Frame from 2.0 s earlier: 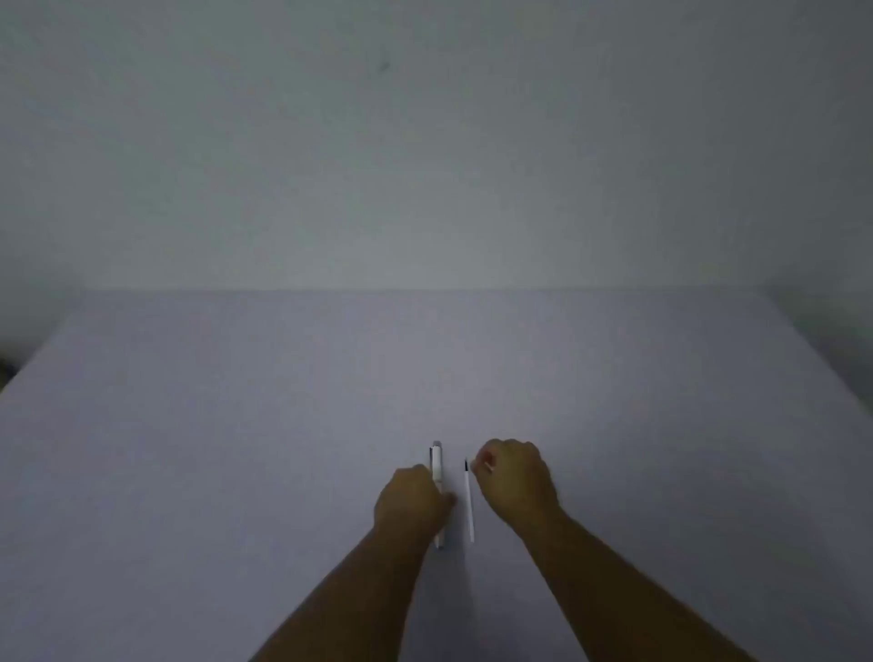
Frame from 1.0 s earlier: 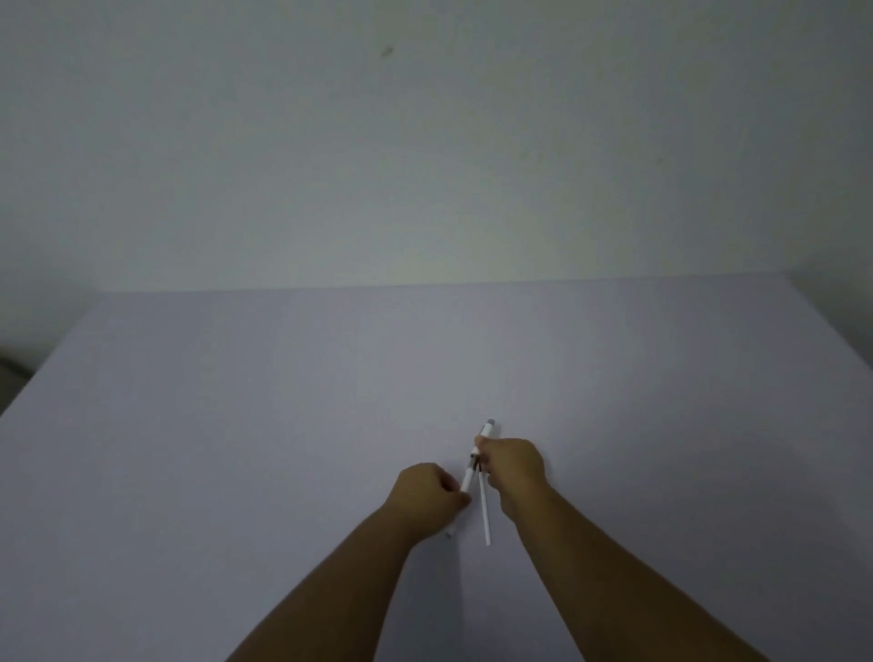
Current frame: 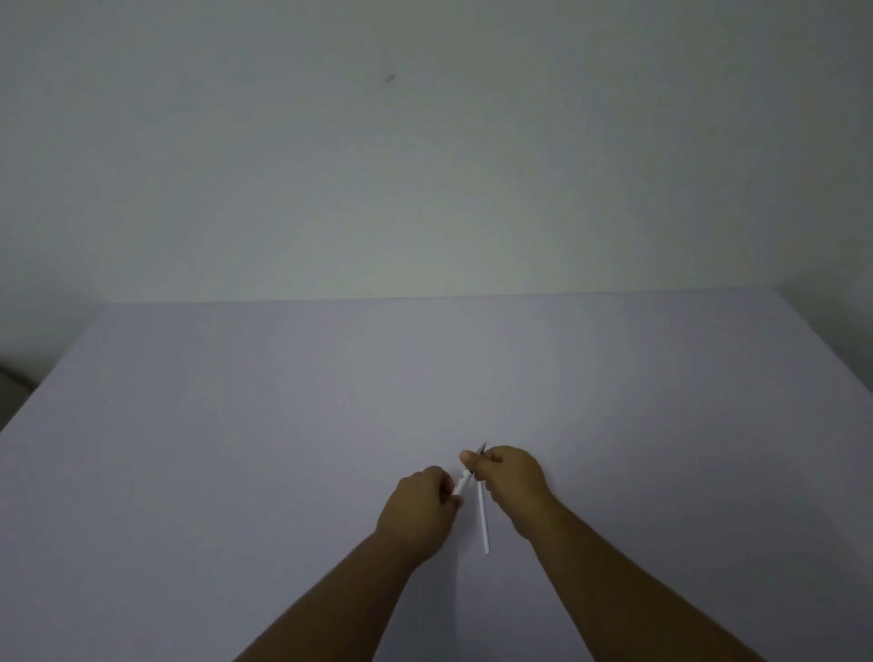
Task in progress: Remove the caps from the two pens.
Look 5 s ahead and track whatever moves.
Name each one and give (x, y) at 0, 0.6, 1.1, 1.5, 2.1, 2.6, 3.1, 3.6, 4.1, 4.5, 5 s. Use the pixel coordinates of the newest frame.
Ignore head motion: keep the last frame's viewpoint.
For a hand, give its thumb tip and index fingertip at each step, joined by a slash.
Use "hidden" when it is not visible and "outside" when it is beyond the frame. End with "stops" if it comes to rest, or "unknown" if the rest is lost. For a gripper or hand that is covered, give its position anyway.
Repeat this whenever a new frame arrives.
white pen barrel: (454, 496) (452, 488) (452, 488) (453, 488) (450, 490) (451, 490) (452, 489) (451, 489) (446, 501) (443, 514) (452, 511)
silver pen grip section: (477, 459) (480, 456) (479, 458) (480, 457) (480, 461) (476, 465) (481, 461) (481, 449) (505, 454) (501, 477) (495, 509)
clear refill with black and yellow ink: hidden hidden hidden hidden hidden hidden hidden (468, 466) (462, 479) (457, 488) (467, 489)
left hand: (459, 487)/(450, 489) (455, 478)/(451, 480) (452, 480)/(448, 481) (454, 480)/(450, 481) (452, 483)/(449, 483) (452, 483)/(448, 484) (453, 484)/(449, 485) (455, 486)/(460, 458) (447, 502)/(457, 480) (445, 510)/(453, 486) (454, 510)/(463, 487)
right hand: (460, 448)/(472, 475) (465, 455)/(462, 450) (467, 452)/(466, 460) (470, 455)/(465, 452) (470, 455)/(469, 454) (469, 447)/(472, 455) (474, 457)/(466, 448) (476, 442)/(476, 432) (501, 450)/(501, 448) (488, 503)/(496, 504) (476, 459)/(474, 466)

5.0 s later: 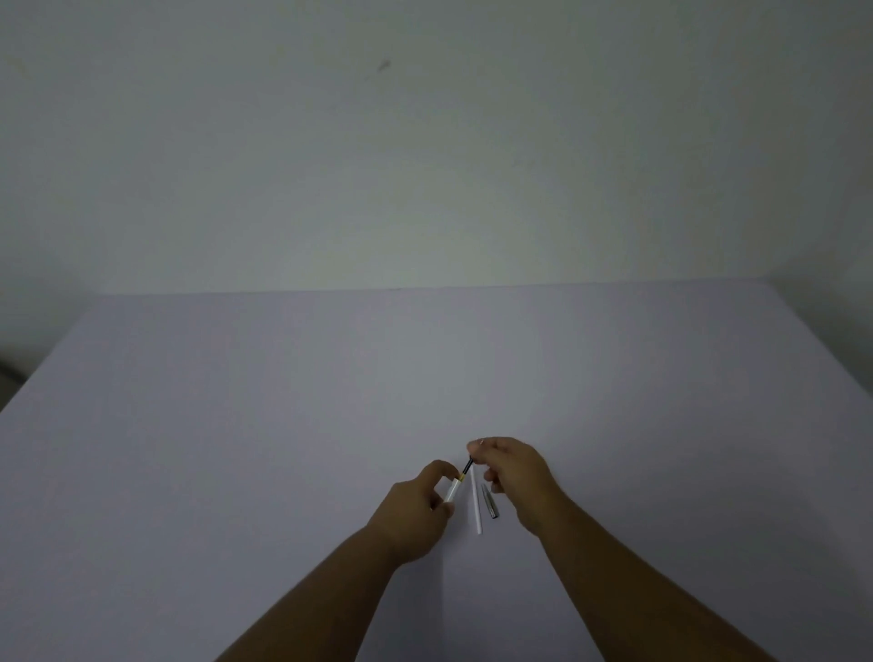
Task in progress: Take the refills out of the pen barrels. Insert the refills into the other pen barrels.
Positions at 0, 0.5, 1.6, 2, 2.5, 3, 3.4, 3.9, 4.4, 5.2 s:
white pen barrel: (447, 498) (446, 499) (438, 489) (431, 495) (430, 493) (440, 492) (445, 490) stops
silver pen grip section: (490, 502) (490, 502) (490, 502) (490, 502) (490, 502) (490, 502) (490, 502) (490, 502) (478, 478) (461, 443)
white refill with black tip: (476, 497) (476, 497) (476, 497) (472, 499) (470, 487) (471, 437) (475, 441) (458, 460) (447, 459) hidden
clear refill with black and yellow ink: (462, 475) (521, 508) (510, 512) stops
left hand: (450, 496)/(459, 474) (448, 498)/(455, 475) (440, 482)/(438, 478) (434, 488)/(430, 485) (434, 491)/(429, 494) (441, 488)/(437, 487) (446, 487)/(443, 487) (451, 483)/(447, 480) (439, 488)/(446, 457) (447, 483)/(451, 454)
right hand: (472, 446)/(470, 453) (528, 479)/(530, 484) (491, 457)/(496, 467) (472, 466)/(477, 474) (467, 466)/(474, 473) (485, 412)/(480, 424) (490, 417)/(485, 430) (459, 435)/(462, 445) (491, 475)/(492, 469) (459, 428)/(460, 433)

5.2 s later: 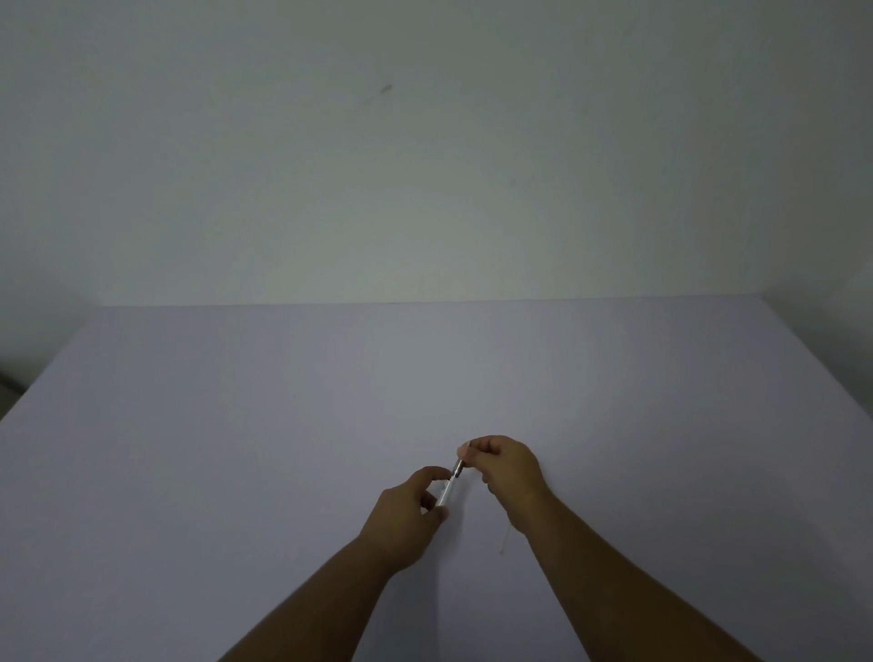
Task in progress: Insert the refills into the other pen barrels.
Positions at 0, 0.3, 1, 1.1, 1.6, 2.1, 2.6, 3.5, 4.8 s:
white pen barrel: (442, 501) (443, 498) (445, 487) (446, 486) (451, 487) (451, 490) stops
left hand: (447, 500)/(450, 471) (447, 496)/(447, 483) (450, 483)/(448, 473) (449, 482)/(445, 473) (456, 484)/(451, 477) (456, 487)/(451, 481) (462, 485)/(455, 479) (468, 490)/(461, 487) (469, 492)/(459, 489)
right hand: (459, 445)/(460, 450) (456, 449)/(449, 449) (455, 436)/(457, 448) (454, 441)/(452, 447) (457, 437)/(461, 454) (456, 445)/(470, 461) (462, 442)/(460, 452) (464, 440)/(473, 457) (492, 471)/(504, 469)

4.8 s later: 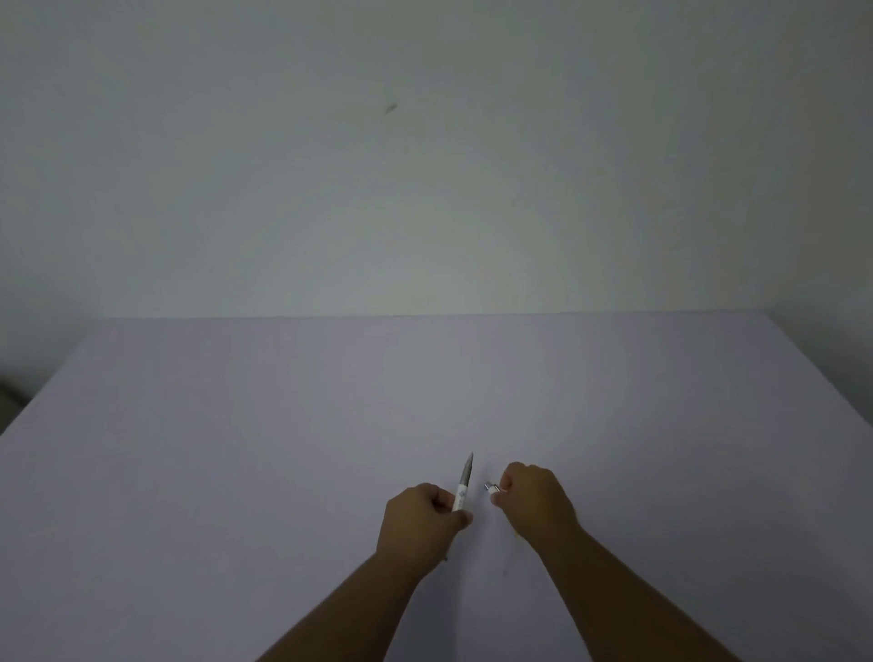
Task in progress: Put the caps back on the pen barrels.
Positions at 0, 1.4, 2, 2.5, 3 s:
white pen barrel: (457, 512) (457, 513) (468, 512) (462, 530) (463, 533)
white pen cap with clip: (496, 493) (473, 461) (480, 457) (465, 479) (464, 478)
clear refill with black and yellow ink: (514, 543) (514, 543) (514, 543) (518, 532) (500, 517)
right hand: (493, 488)/(505, 486) (477, 455)/(469, 466) (482, 453)/(474, 463) (524, 510)/(530, 512) (495, 502)/(501, 504)

